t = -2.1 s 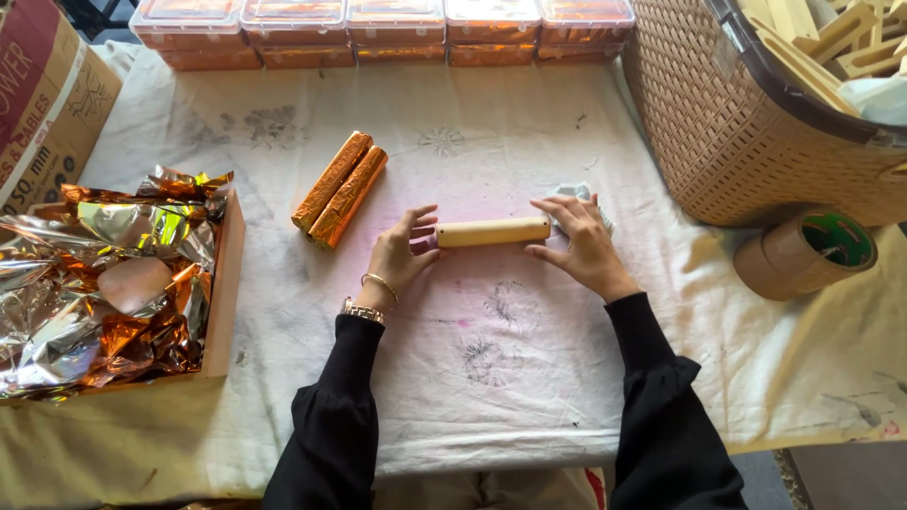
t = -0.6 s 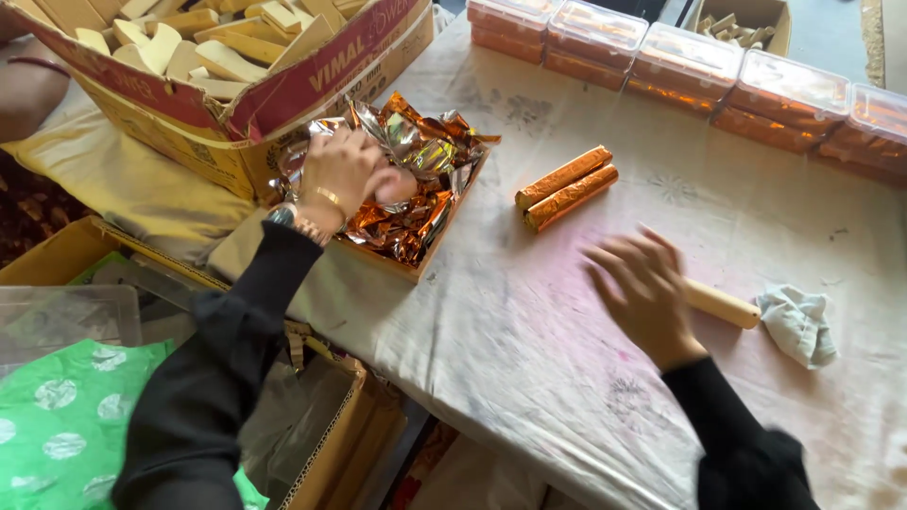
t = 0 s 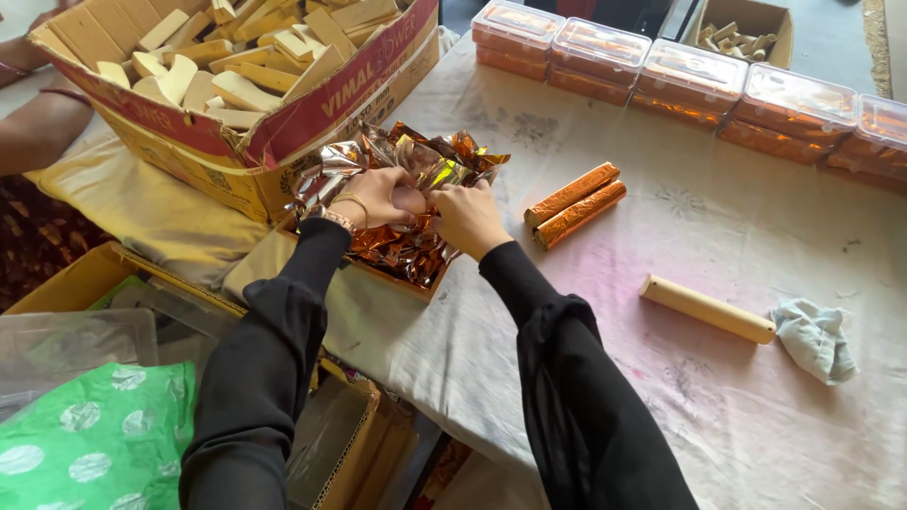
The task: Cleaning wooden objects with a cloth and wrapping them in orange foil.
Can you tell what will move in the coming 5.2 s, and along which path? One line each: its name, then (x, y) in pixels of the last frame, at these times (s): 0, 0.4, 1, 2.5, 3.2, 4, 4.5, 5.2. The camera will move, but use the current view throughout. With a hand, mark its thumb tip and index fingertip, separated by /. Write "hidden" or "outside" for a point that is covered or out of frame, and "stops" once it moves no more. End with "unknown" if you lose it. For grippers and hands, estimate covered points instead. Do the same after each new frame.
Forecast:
orange and silver foil sheet: hidden (423, 207) (430, 199) (752, 255) (683, 231) (714, 264) (719, 266) (690, 238)
smooth pinkish stone: (408, 201) (388, 184) (394, 178) hidden hidden hidden hidden hidden
crumpled pale blue cloth: (813, 337) (813, 337) (813, 337) hidden (892, 337) outside stops
left hand: (414, 218)/(409, 184) (401, 199)/(370, 147) (411, 189)/(368, 143) (738, 321)/(760, 245) (660, 234)/(664, 229) (669, 242)/(642, 209) (746, 377)/(755, 320) (685, 277)/(703, 270)
right hand: (436, 219)/(436, 211) (430, 221)/(428, 219) (477, 177)/(477, 173) (833, 303)/(821, 290) (842, 341)/outside (797, 305)/(810, 296) (788, 308)/(805, 289) (731, 324)/(753, 290)

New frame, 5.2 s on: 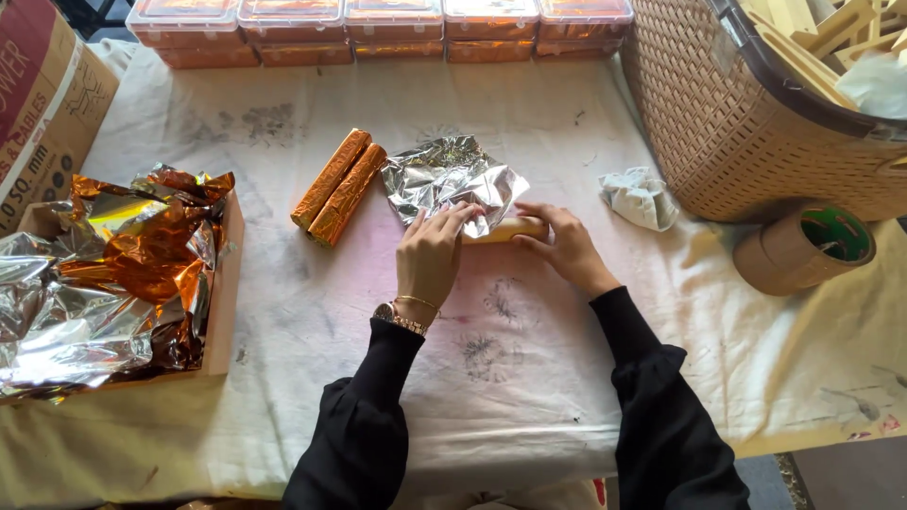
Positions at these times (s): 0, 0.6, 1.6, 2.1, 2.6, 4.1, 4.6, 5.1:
pale wooden stick: (496, 231) (495, 241) (563, 201) (490, 206) (495, 216) (504, 240) stops
orange and silver foil sheet: (451, 184) (447, 183) (460, 189) (471, 189) (469, 183) (502, 192) (487, 178) (511, 212)
left hand: (464, 220)/(474, 206) (468, 224)/(467, 206) (511, 275)/(498, 237) (530, 312)/(530, 267) (493, 260)/(490, 246) (475, 260)/(463, 231) (476, 262)/(472, 216) (467, 251)/(461, 231)
right hand: (517, 239)/(520, 203) (512, 261)/(506, 226) (568, 219)/(579, 199) (516, 223)/(522, 194) (516, 234)/(514, 208) (535, 257)/(526, 216) (554, 247)/(535, 216) (548, 242)/(541, 211)

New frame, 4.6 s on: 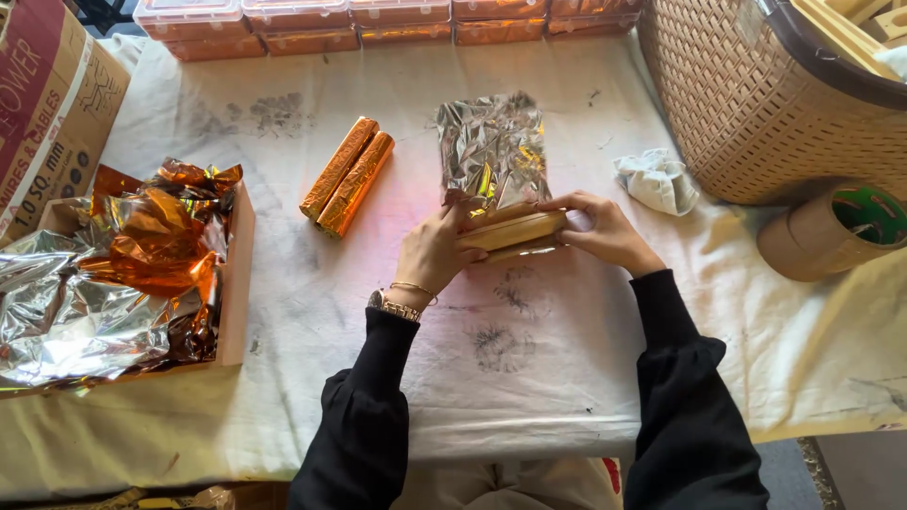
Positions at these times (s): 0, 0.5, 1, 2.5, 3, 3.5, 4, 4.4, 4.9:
orange and silver foil sheet: (493, 167) (519, 203) (517, 224) (485, 175) (486, 182) stops
left hand: (482, 254)/(477, 207) (474, 243)/(467, 222) (477, 260)/(450, 247) (502, 240)/(489, 223) (482, 239)/(474, 222) (481, 234)/(466, 216) (496, 244)/(488, 223) (493, 233)/(479, 215) (484, 234)/(477, 218)
right hand: (562, 237)/(543, 206) (556, 233)/(549, 201) (552, 232)/(557, 214) (548, 238)/(543, 212) (539, 228)/(539, 213) (538, 219)/(542, 198) (531, 218)/(546, 176) (526, 232)/(522, 211) (526, 225)/(524, 212)

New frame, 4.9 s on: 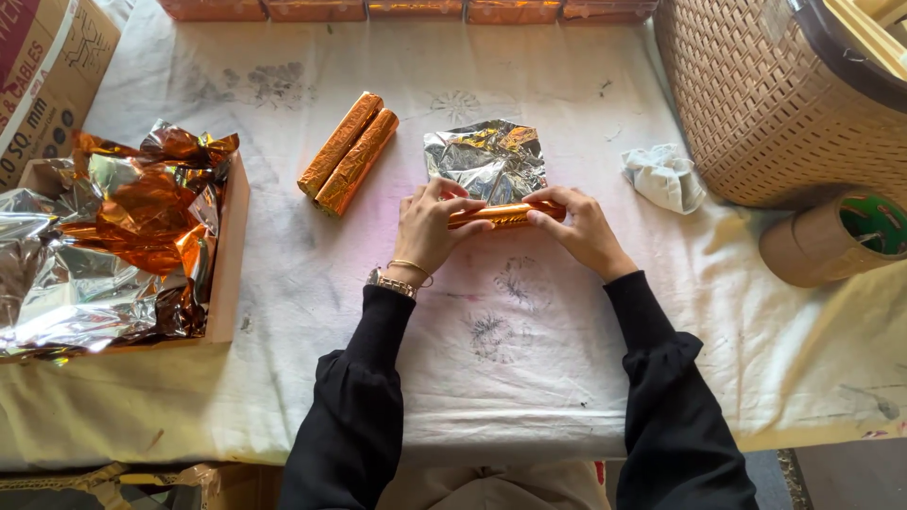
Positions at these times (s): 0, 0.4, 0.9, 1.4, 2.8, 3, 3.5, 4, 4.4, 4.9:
left hand: (487, 223)/(480, 206) (481, 223)/(458, 178) (475, 208)/(460, 200) (466, 209)/(450, 192) (460, 215)/(459, 192) (457, 218)/(456, 196) (458, 208)/(448, 196) stops
right hand: (530, 216)/(528, 203) (529, 210)/(533, 191) (537, 216)/(536, 185) (537, 210)/(546, 195) (539, 211)/(548, 189) (540, 207)/(551, 192) (550, 201)/(553, 197) (553, 200)/(546, 189) (553, 200)/(542, 189) (548, 203)/(548, 171)

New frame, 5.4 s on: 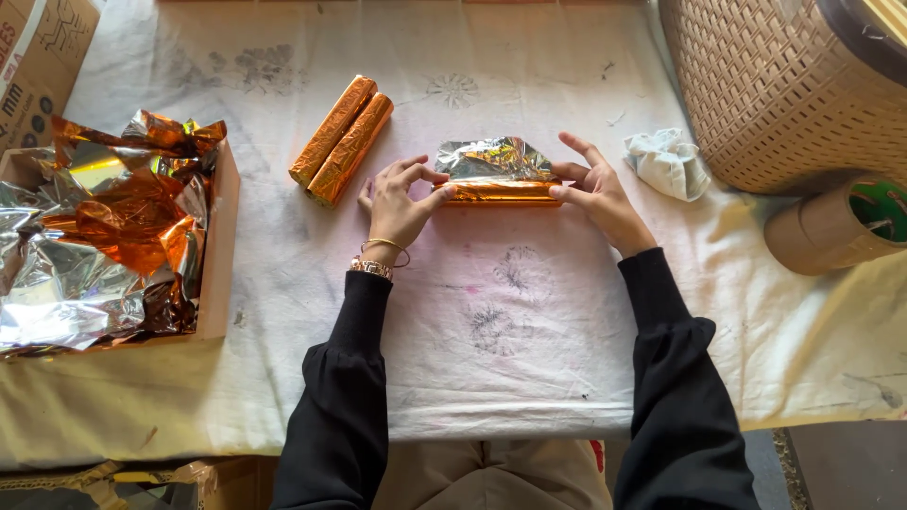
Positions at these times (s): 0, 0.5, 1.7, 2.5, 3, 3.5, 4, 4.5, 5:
pale wooden stick: (497, 193) (496, 195) (498, 190) (503, 191) (499, 190) (495, 193) (426, 143) (390, 143) (386, 142)
orange and silver foil sheet: (495, 171) (493, 177) (498, 188) (503, 191) (499, 190) (495, 193) (426, 143) (390, 143) (386, 142)
left hand: (454, 190)/(443, 183) (456, 192)/(444, 180) (474, 205)/(473, 169) (473, 195)/(473, 188) (472, 205)/(469, 189) (473, 213)/(477, 186) (422, 179)/(404, 157) (384, 171)/(364, 162) (379, 172)/(360, 166)
right hand: (553, 192)/(562, 134) (552, 190)/(549, 164) (550, 195)/(534, 171) (539, 191)/(537, 178) (537, 198)/(534, 175) (534, 195)/(532, 176) (531, 185)/(550, 144) (531, 185)/(544, 150) (532, 188)/(542, 153)

